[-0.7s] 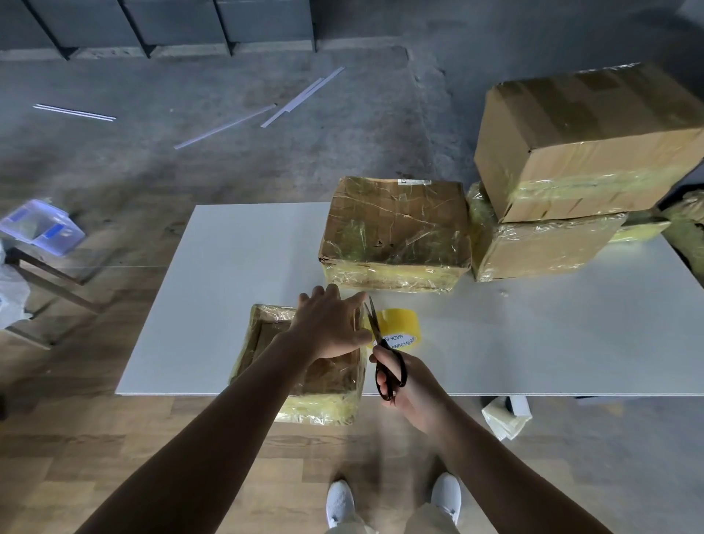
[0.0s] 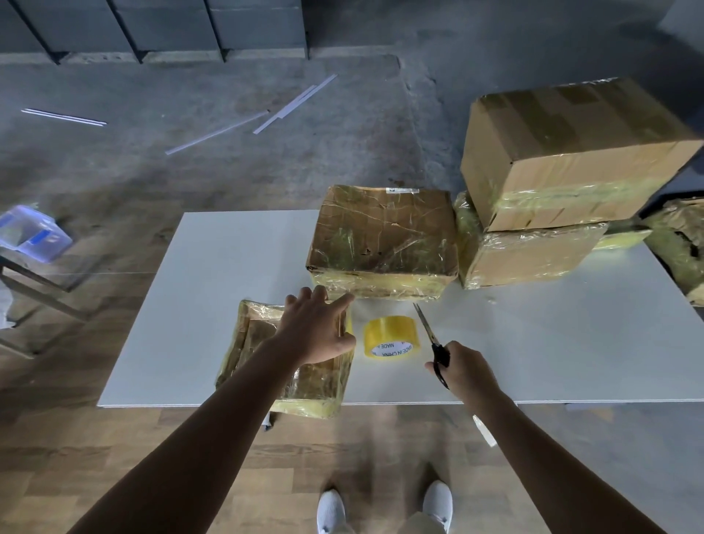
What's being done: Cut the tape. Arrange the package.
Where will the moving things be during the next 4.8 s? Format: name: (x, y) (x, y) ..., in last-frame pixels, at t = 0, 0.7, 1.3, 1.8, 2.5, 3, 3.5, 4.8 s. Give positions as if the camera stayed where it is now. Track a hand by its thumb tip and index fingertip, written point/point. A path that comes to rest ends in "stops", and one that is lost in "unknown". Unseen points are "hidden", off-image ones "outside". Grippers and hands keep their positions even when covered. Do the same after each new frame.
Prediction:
black-handled scissors: (435, 347) (428, 346) (406, 315) (430, 354) stops
small tape-wrapped cardboard box: (288, 360) (302, 364) (295, 362) (284, 362) (277, 342) (285, 268) (356, 212) (398, 207)
left hand: (350, 333)/(352, 287) (362, 336)/(358, 292) (355, 333)/(351, 286) (327, 322)/(323, 271) (289, 308)/(302, 254) (287, 284)/(299, 234) (356, 265)/(326, 196) (355, 220)/(358, 222)
right hand: (428, 359)/(445, 361) (431, 359)/(440, 342) (421, 328)/(417, 312) (337, 317)/(329, 286) (316, 296)/(311, 299) (324, 286)/(340, 286) (391, 245)/(407, 253) (435, 215)/(445, 203)

